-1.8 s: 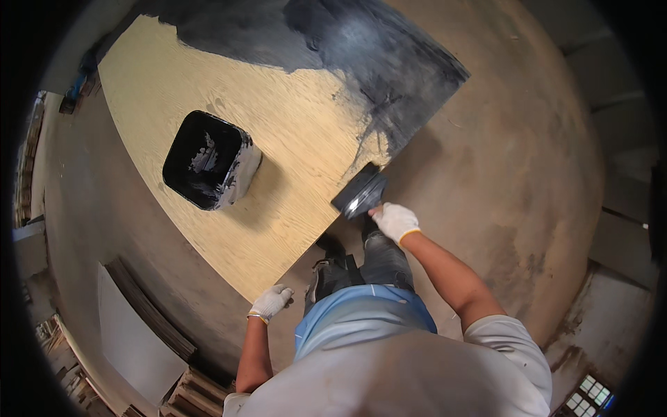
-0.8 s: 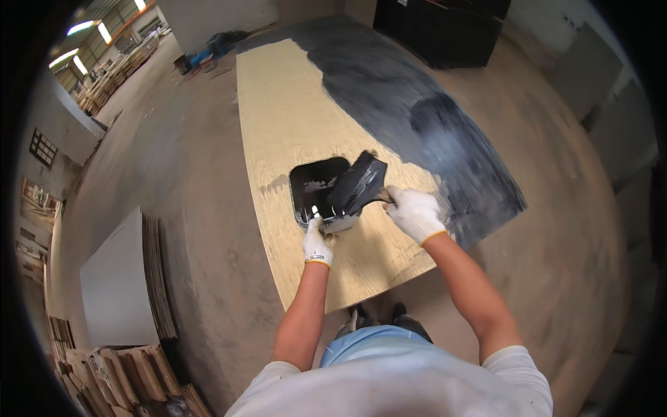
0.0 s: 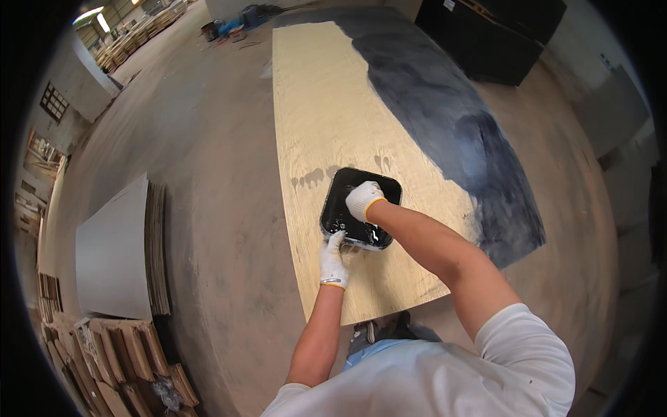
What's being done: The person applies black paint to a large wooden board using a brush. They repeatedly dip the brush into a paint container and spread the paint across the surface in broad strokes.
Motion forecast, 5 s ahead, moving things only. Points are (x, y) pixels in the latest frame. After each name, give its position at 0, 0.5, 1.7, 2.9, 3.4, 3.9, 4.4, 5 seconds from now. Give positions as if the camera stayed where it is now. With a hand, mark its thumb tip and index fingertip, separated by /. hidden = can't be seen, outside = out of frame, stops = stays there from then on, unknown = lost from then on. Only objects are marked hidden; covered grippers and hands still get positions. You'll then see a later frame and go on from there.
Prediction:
wide black paint brush: (344, 206) (329, 178) (370, 258) (463, 248) (474, 258) (460, 274) (462, 274) (376, 313)
square paint bucket: (360, 211) (330, 183) (328, 159) stops
left hand: (342, 232)/(338, 227) (310, 207)/(314, 207) (270, 249)/(261, 247) (288, 301)/(294, 305) (291, 301)/(298, 304) (300, 302)/(308, 306) (299, 302)/(309, 305) (298, 294)/(308, 294)
right hand: (360, 207)/(361, 204) (344, 190)/(346, 187) (389, 285)/(383, 266) (467, 271)/(471, 253) (472, 276)/(479, 265) (450, 296)/(461, 287) (455, 290)/(464, 284) (373, 339)/(387, 319)

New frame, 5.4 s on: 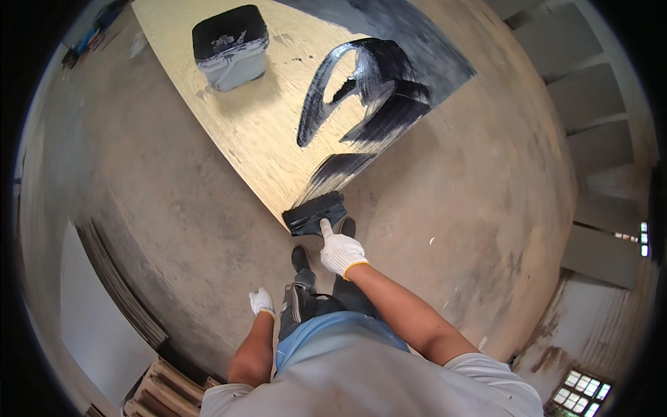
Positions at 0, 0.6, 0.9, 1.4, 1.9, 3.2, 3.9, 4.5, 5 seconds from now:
wide black paint brush: (316, 216) (378, 150) (321, 203) (385, 146) (408, 131) (330, 191) (318, 215) (307, 199) (302, 194)
left hand: (261, 288)/(258, 292) (251, 295)/(247, 295) (262, 311)/(257, 313) (294, 308)/(284, 310) (303, 313)/(292, 316) (308, 314)/(299, 317) unknown
right hand: (328, 250)/(329, 222) (396, 171)/(390, 154) (352, 229)/(337, 205) (405, 170)/(395, 149) (423, 155)/(414, 136) (355, 220)/(344, 192) (339, 245)/(331, 214) (331, 221)/(319, 196) (327, 211)/(311, 187)

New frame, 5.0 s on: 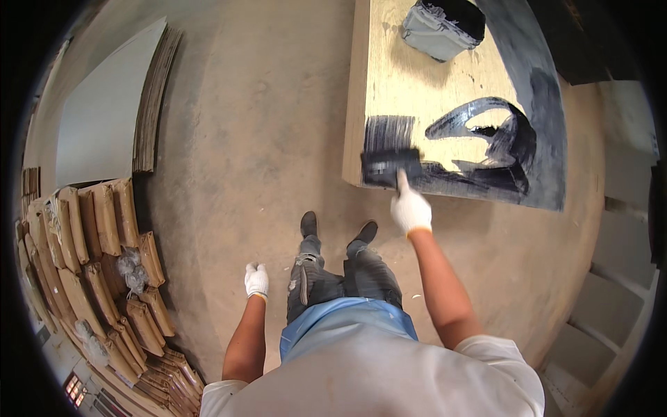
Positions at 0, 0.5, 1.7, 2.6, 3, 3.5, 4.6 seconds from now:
wide black paint brush: (392, 168) (400, 190) (452, 131) (432, 158) (425, 120) (500, 163) (507, 112)
left hand: (260, 263)/(255, 262) (290, 280)/(282, 279) (309, 232)/(300, 230) (325, 216)/(320, 217) (330, 215)/(325, 215) (351, 253)/(348, 259) (356, 246)/(352, 246)
right hand: (397, 198)/(403, 170) (408, 225)/(411, 195) (454, 157)/(459, 138) (444, 184)/(444, 158) (438, 151)/(435, 127) (517, 184)/(503, 165) (510, 132)/(510, 117)

